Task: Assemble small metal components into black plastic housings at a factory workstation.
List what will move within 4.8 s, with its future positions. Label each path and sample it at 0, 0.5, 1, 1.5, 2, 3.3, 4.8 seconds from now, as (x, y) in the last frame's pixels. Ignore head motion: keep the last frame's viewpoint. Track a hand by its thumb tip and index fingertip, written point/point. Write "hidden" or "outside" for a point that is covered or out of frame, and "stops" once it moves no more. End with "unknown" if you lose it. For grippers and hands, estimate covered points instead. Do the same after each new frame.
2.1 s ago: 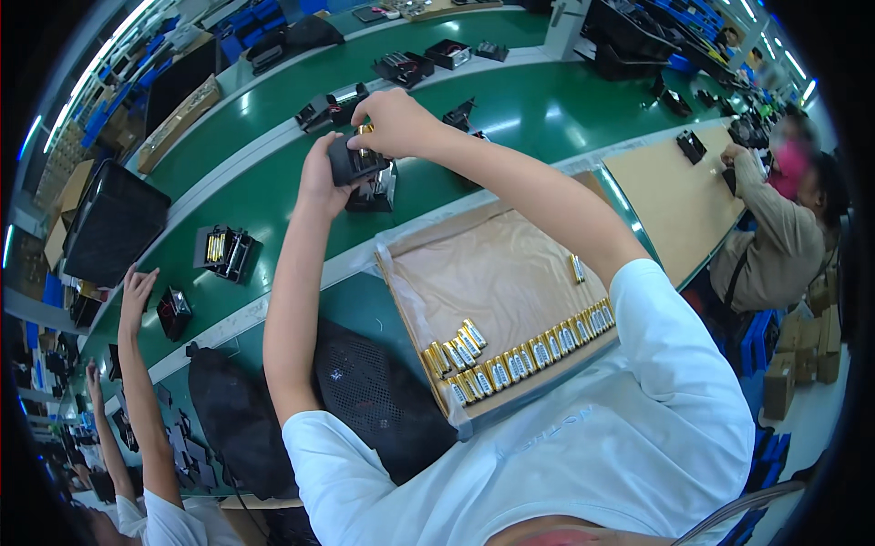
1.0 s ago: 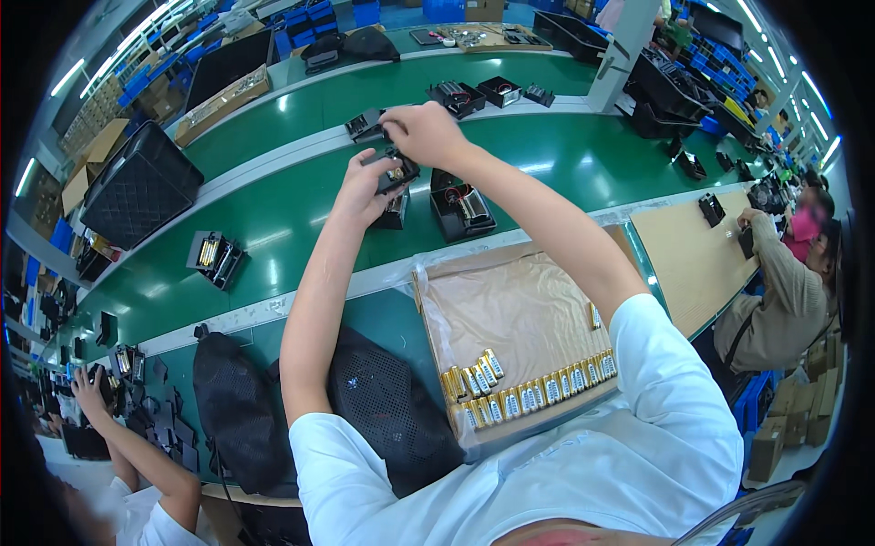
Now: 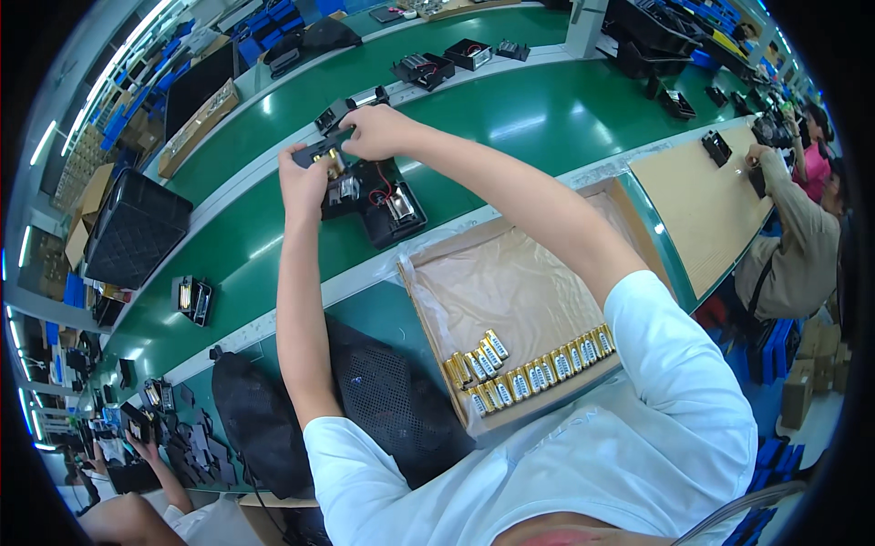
black plastic housing with battery lid: (331, 161) (239, 230) (161, 312) stops
black plastic housing with battery lid: (392, 207) (377, 210) (394, 182) (413, 182) (412, 172) (386, 163) (240, 275)
black plastic housing with battery lid: (673, 101) (673, 101) (673, 101) (673, 101) (673, 101) (673, 101) (417, 172)
bunch of gold batteries: (332, 161) (244, 223) (152, 314) stops
bunch of gold batteries: (488, 352) (488, 352) (481, 362) (430, 160) (401, 159) (383, 154) hidden
left hand: (327, 171)/(308, 149) (350, 168)/(357, 137) (382, 141)/(364, 137) (389, 143)/(389, 138) (381, 142)/(382, 142) (390, 157)/(360, 140) (408, 159)/(406, 148)
right hand: (352, 154)/(355, 148) (396, 186)/(389, 168) (486, 345)/(485, 327) (426, 171)/(420, 164) (402, 130)/(409, 136) (381, 144)/(373, 134) (454, 369)/(456, 342)

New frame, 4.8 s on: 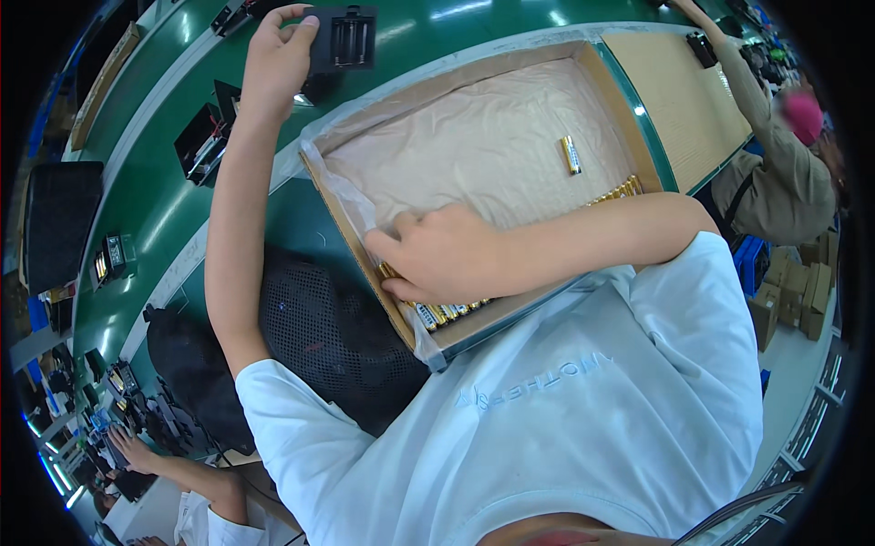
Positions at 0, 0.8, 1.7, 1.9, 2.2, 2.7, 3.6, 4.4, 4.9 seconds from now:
black plastic housing with battery lid: (339, 44) (326, 23) (261, 47) (273, 50) (250, 54) (246, 44) (294, 23) (217, 126) (217, 126)
black plastic housing with battery lid: hidden outside outside outside outside outside outside outside (641, 28)
bunch of gold batteries: (390, 270) (370, 67) (321, 6) outside (272, 45) (267, 33) (301, 25) (283, 44) (266, 64)
left hand: (315, 27)/(314, 16) (306, 24)/(306, 10) (291, 15)/(296, 17) (287, 17)/(290, 20) (286, 23)/(287, 22) (281, 25)/(273, 21) (307, 47)/(270, 20) (310, 47)/(301, 34) (353, 49)/(342, 24)
right hand: (395, 273)/(393, 240) (366, 89)/(363, 76) (316, 27)/(335, 27) (303, 21)/(318, 19) (290, 28)/(298, 19) (311, 18)/(288, 12) (307, 19)/(288, 5) outside (430, 30)/(429, 11)

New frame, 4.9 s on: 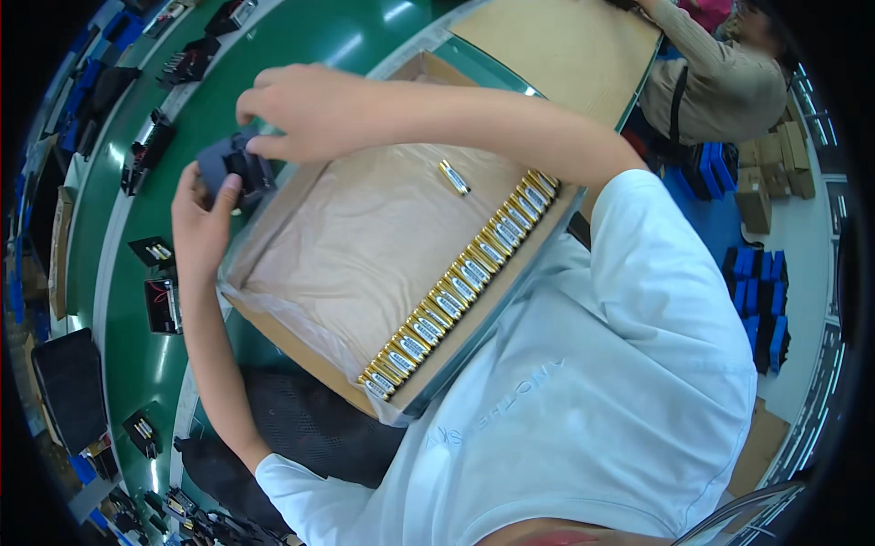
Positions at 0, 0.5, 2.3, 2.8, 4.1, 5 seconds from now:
black plastic housing with battery lid: (239, 171) (207, 191) (219, 189) (213, 187) (196, 186) (168, 279)
single gold battery: (454, 177) (466, 226) (223, 197) (216, 195) (170, 205) (113, 415)
bunch of gold batteries: hidden hidden (520, 159) (421, 111) (219, 159) (173, 272)
left hand: (231, 184)/(216, 163) (215, 177)/(197, 170) (208, 173)/(201, 169) (211, 179)/(198, 166) (219, 183)/(180, 166) (174, 220)/(142, 195)
right hand: (272, 143)/(266, 123) (452, 200)/(446, 187) (540, 167)/(545, 163) (443, 149)/(444, 136) (204, 161)/(183, 139) (305, 153)/(306, 143)

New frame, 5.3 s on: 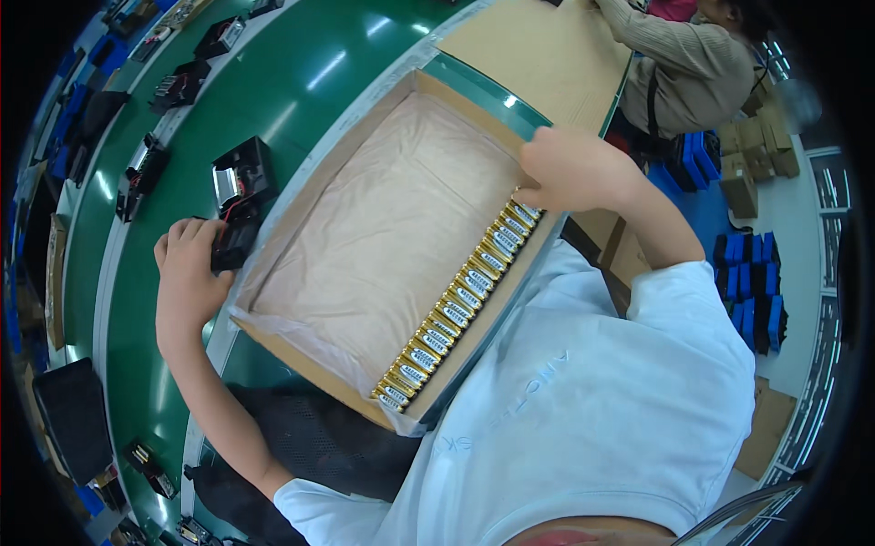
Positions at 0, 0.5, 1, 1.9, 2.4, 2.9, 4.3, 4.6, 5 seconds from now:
black plastic housing with battery lid: (239, 198) (238, 196) (223, 192) (171, 229) (146, 247) (146, 248) (118, 461) stops
black plastic housing with battery lid: (260, 50) (260, 50) (260, 50) (260, 50) (260, 50) (260, 50) (262, 216) (267, 207) (265, 203)
bunch of gold batteries: (526, 202) (515, 194) (242, 163) (177, 234) (153, 230) (153, 226) (109, 452) stops
bunch of gold batteries: hidden hidden (509, 231) (509, 231) (509, 231) (509, 231) (509, 231) (510, 222) (495, 207)
left hand: (219, 262)/(215, 215) (226, 202)/(220, 185) (201, 190)/(201, 177) (180, 200)/(170, 200) (174, 198)/(155, 202) (194, 199)/(156, 199) (217, 205)/(215, 194) (200, 200)/(202, 190) (232, 212)/(228, 186)
right hand: (527, 187)/(544, 172) (523, 208)/(531, 190) (276, 177)/(303, 165) (222, 210)/(199, 201) (187, 190)/(161, 169) (158, 186)/(135, 163) (413, 193)/(428, 172) (511, 233)/(532, 215) (493, 218)/(504, 208)

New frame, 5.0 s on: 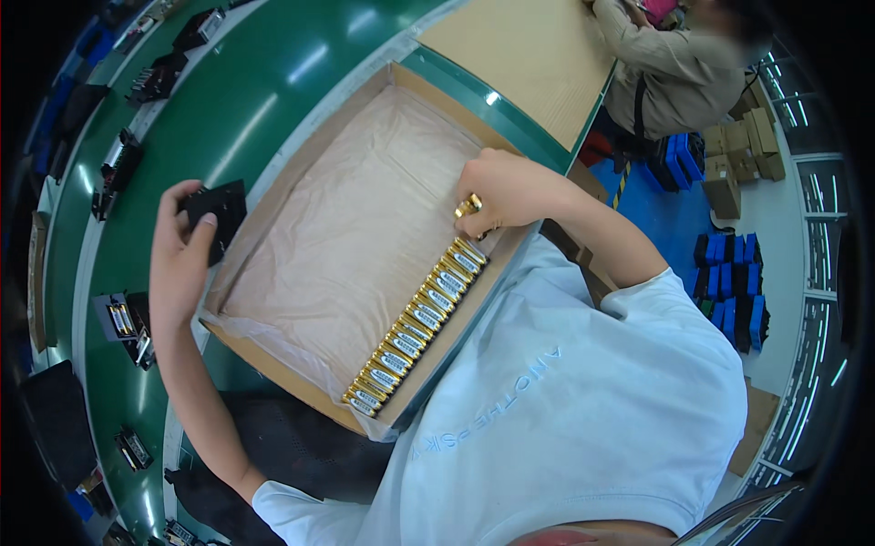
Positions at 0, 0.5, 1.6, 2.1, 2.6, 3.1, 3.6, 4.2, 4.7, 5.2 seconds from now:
black plastic housing with battery lid: (215, 218) (149, 229) (111, 260) (125, 244) (120, 239) (135, 236) (120, 247) (142, 341) stops
black plastic housing with battery lid: outside outside outside outside outside outside outside (215, 147) (209, 258) (175, 232)
bunch of gold batteries: (469, 207) (189, 158) (168, 190) (167, 205) (171, 197) (176, 188) (176, 213) hidden hidden (150, 327)
bunch of gold batteries: hidden (465, 258) (465, 258) (465, 258) (465, 258) (465, 258) (465, 258) (465, 258) (468, 258) (452, 239)
left hand: (200, 214)/(196, 186) (161, 192)/(163, 178) (185, 199)/(149, 189) (178, 208)/(140, 196) (168, 207)/(137, 199) (167, 206)/(142, 197) (152, 214)/(133, 204) (182, 189)/(153, 170) (191, 195)/(185, 180) (203, 199)/(185, 178)
right hand: (466, 218)/(479, 208) (189, 178)/(217, 179) (144, 183)/(135, 167) (141, 196)/(148, 184) (172, 194)/(171, 164) (168, 185)/(160, 168) (174, 199)/(169, 192) (220, 99)/(214, 103) (469, 234)/(488, 220) (458, 248)/(469, 226)

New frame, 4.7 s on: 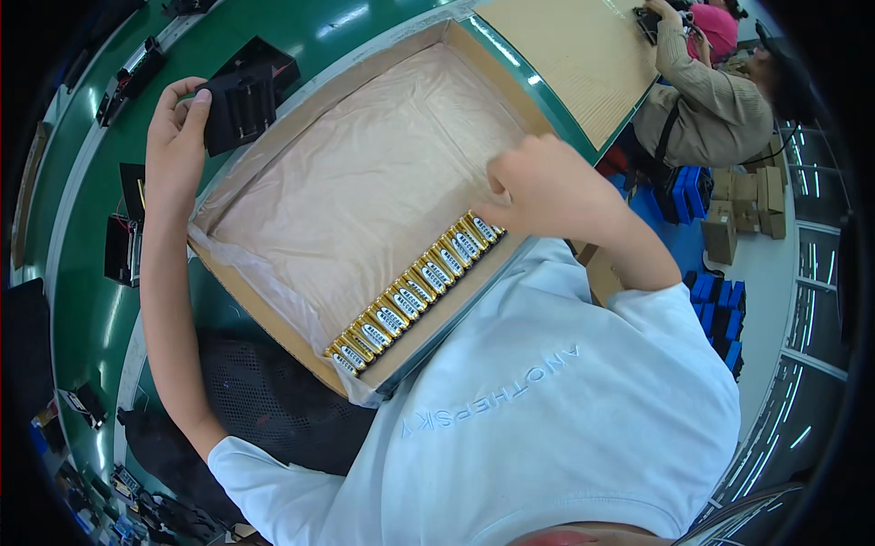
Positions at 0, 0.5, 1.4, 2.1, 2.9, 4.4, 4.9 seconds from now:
black plastic housing with battery lid: (246, 98) (217, 61) (87, 154) (87, 142) (96, 127) (110, 187) (110, 187)
black plastic housing with battery lid: outside outside outside outside outside (189, 66) (221, 53)
bunch of gold batteries: (485, 224) (468, 204) (196, 85) (192, 100) (179, 104) (157, 145) (157, 145)
left hand: (209, 101)/(206, 86) (221, 106)/(208, 81) (161, 89)/(168, 92) (177, 91)/(157, 94) (186, 114)/(146, 101) (126, 133)/(104, 120) (185, 118)/(163, 85)
right hand: (492, 200)/(513, 191) (474, 214)/(489, 195) (194, 106)/(209, 95) (177, 73)/(172, 52) (184, 97)/(179, 72) (210, 83)/(196, 72) (460, 235)/(477, 214)

